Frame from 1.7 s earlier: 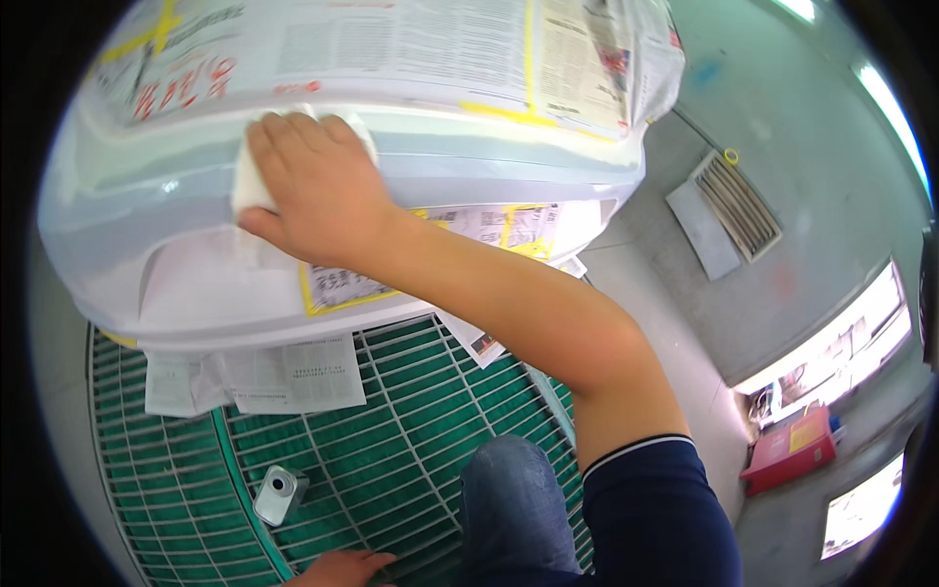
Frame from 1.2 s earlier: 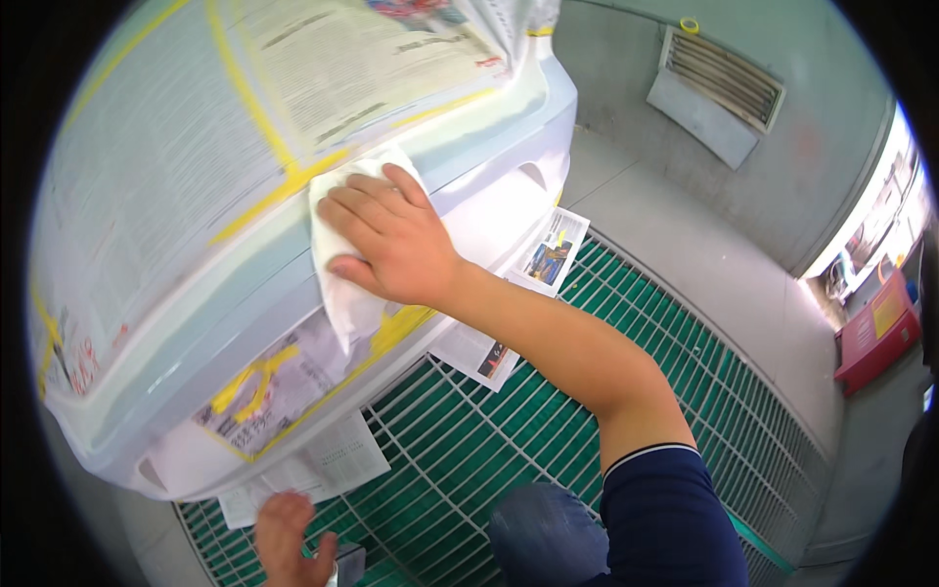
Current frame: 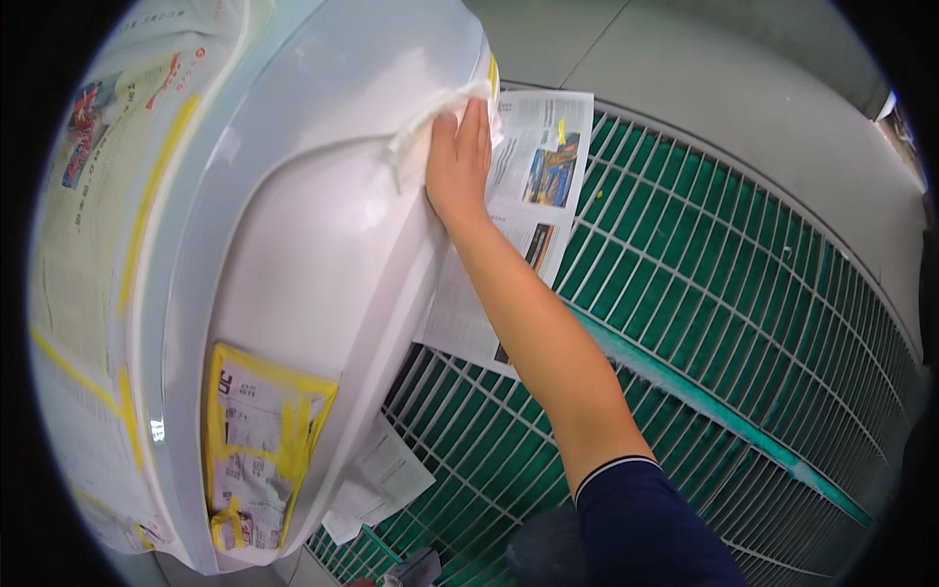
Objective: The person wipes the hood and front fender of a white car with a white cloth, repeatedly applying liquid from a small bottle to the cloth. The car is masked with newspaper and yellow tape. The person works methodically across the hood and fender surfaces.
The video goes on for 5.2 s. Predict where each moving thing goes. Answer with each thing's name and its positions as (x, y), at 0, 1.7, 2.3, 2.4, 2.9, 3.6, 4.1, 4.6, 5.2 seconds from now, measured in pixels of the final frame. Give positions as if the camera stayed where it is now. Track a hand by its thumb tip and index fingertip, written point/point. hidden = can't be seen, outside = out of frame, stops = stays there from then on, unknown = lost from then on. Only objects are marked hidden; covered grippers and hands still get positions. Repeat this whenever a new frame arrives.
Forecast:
white wiping cloth: (437, 129) hidden (477, 219) (467, 251) (427, 351) (375, 438) (327, 500) (316, 571) outside
right hand: (426, 128)/(469, 103) (500, 116)/(472, 112) (464, 203)/(435, 196) (453, 230)/(425, 223) (400, 323)/(372, 318) (334, 417)/(311, 416) (305, 485)/(293, 486) (299, 559)/(298, 566) (351, 571)/(339, 577)

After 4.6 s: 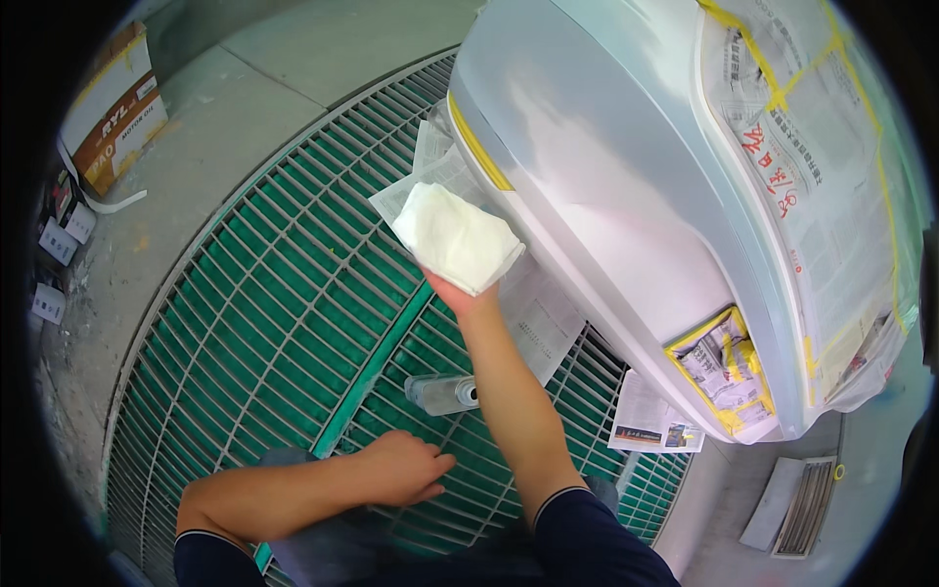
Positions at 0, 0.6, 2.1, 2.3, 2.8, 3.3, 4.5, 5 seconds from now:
white wiping cloth: (455, 239) (648, 467) (697, 424) (714, 421) (732, 402) (733, 419) (847, 529) hidden
left hand: (438, 491)/(438, 467) (441, 560)/(438, 544) (720, 525)/(716, 506) (724, 524)/(720, 506) (724, 518)/(720, 501) (723, 526)/(717, 510) unknown
right hand: (489, 222)/(459, 201) (660, 446)/(653, 433) (707, 418)/(704, 405) (722, 414)/(719, 401) (734, 407)/(729, 394) (736, 425)/(728, 414) (847, 509)/(848, 517) unknown

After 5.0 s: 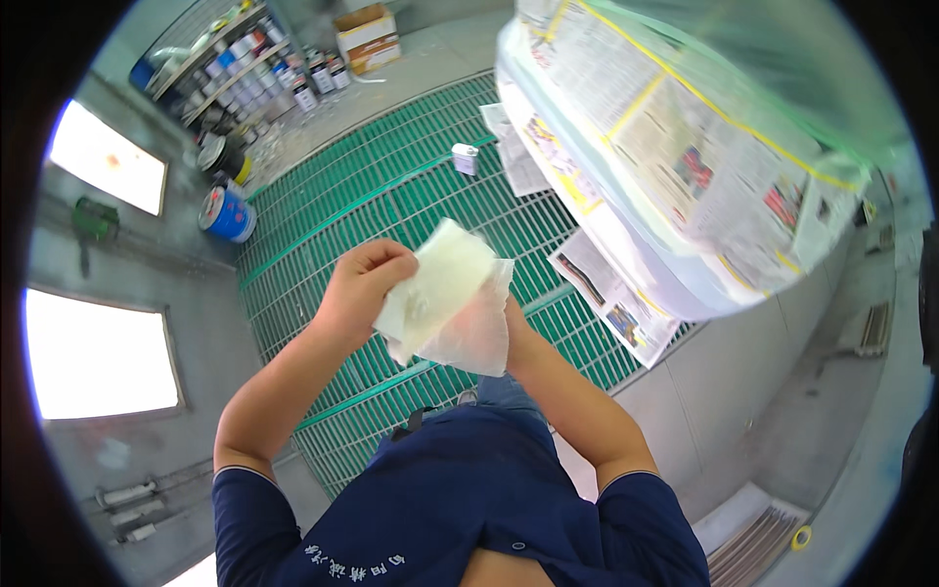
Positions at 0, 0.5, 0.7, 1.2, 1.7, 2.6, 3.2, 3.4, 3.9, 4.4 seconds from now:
white wiping cloth: (448, 298) (404, 147) (398, 119) (373, 76) (345, 50) (377, 77) (420, 53) (440, 45) (464, 61) (459, 64)
small metal solvent can: (465, 158) (465, 158) (465, 158) (465, 158) (465, 158) (469, 168) (456, 102) (449, 58) (454, 53) (447, 49)
left hand: (419, 269)/(421, 269) (386, 145)/(391, 148) (371, 109)/(375, 112) (326, 80)/(334, 82) (326, 43)/(340, 60) (366, 70)/(370, 71) (408, 47)/(416, 51) (431, 40)/(439, 44) (462, 54)/(470, 62) (463, 58)/(467, 68)
right hand: (477, 265)/(436, 265) (426, 124)/(389, 142) (406, 110)/(392, 128) (404, 54)/(388, 66) (352, 46)/(345, 54) (463, 166)/(457, 189) (451, 116)/(464, 122) (442, 75)/(456, 71) (454, 58)/(462, 60) (454, 55)/(458, 63)

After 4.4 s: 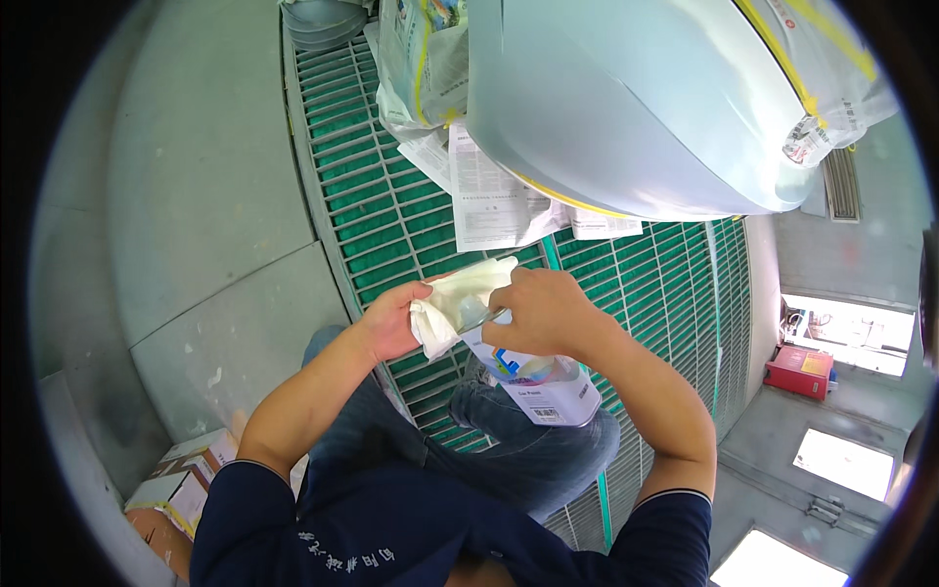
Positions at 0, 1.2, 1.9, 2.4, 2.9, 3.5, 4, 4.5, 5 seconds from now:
white wiping cloth: (456, 302) outside (696, 35) (753, 107) outside (482, 4) (477, 134) (500, 167) (664, 38)
small metal solvent can: (531, 367) (478, 357) (477, 352) (472, 348) (483, 357) (489, 354) (532, 352) (542, 355) (564, 356)
left hand: (427, 287)/(461, 276) (547, 30)/outside (695, 134)/(718, 55) (730, 175)/(763, 134) outside outside (460, 107)/(465, 103) (487, 132)/(502, 118) (650, 125)/(681, 43)
right hand: (490, 331)/(504, 312) (492, 373)/(502, 334) (489, 382)/(491, 341) (488, 376)/(485, 338) (496, 374)/(494, 333) (503, 375)/(500, 332) (542, 382)/(545, 339) (547, 385)/(551, 342) (572, 386)/(584, 348)

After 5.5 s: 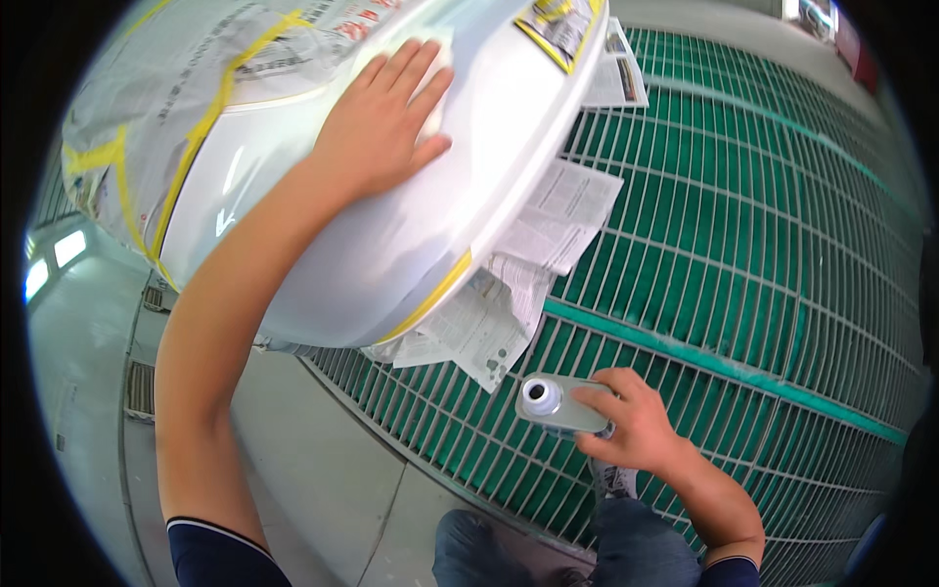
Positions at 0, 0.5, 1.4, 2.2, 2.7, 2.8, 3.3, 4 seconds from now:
white wiping cloth: (414, 81) (240, 289) (367, 253) (485, 75) (480, 174) (442, 231) (458, 214) (386, 333)
small metal solvent can: (565, 406) (598, 387) (628, 384) (647, 377) (647, 373) (646, 376) (647, 379) (656, 389)
left hand: (436, 133)/(444, 68) (250, 332)/(279, 302) (364, 300)/(402, 275) (516, 115)/(505, 64) (485, 239)/(511, 197) (442, 287)/(472, 250) (467, 274)/(486, 233) (364, 349)/(377, 337)
right hand: (586, 433)/(578, 393) (620, 405)/(620, 367) (644, 405)/(650, 369) (658, 401)/(668, 366) (660, 399)/(669, 362) (659, 400)/(668, 364) (659, 404)/(669, 369) (670, 414)/(680, 378)

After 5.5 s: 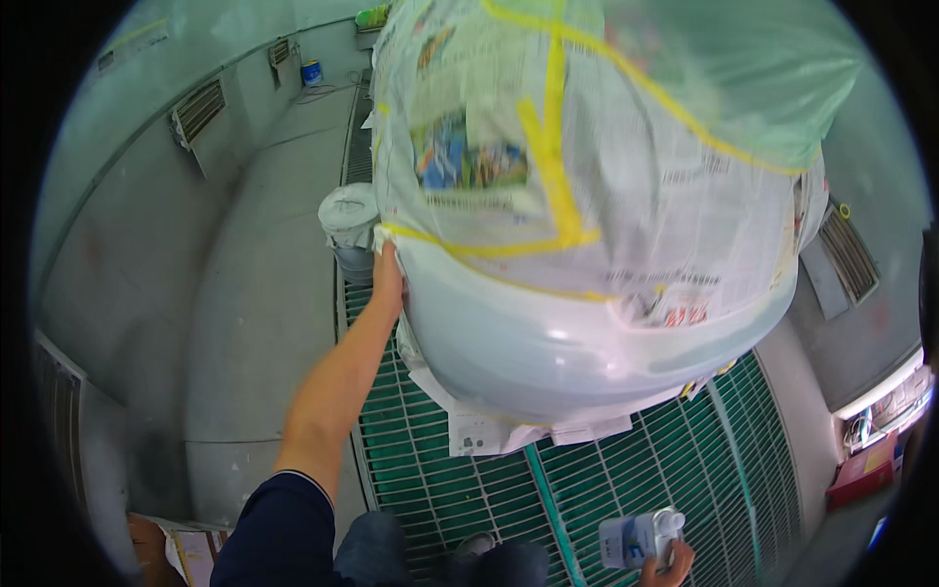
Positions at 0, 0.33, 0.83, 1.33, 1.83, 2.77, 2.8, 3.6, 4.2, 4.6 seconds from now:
white wiping cloth: (384, 241) (366, 310) (135, 243) (112, 148) (165, 108) (350, 25) (358, 29) (379, 39) (380, 35) (377, 31)
small metal solvent can: (640, 539) (632, 559) (322, 422) (243, 214) (257, 147) (293, 119) (293, 118) (295, 102) (327, 152) (322, 197)
left hand: (383, 243)/(394, 241) (341, 289)/(364, 288) (117, 234)/(140, 216) (100, 153)/(117, 130) (147, 110)/(166, 103) (340, 39)/(348, 24) (348, 42)/(358, 27) (367, 51)/(377, 37) (366, 50)/(375, 36) (376, 39)/(378, 32)
right hand: (646, 558)/(671, 545) (645, 582)/(672, 552) (353, 461)/(387, 387) (250, 211)/(272, 179) (261, 142)/(284, 127) (283, 120)/(296, 120) (283, 119)/(296, 119) (286, 100)/(291, 104) (321, 150)/(324, 158) (317, 194)/(317, 201)

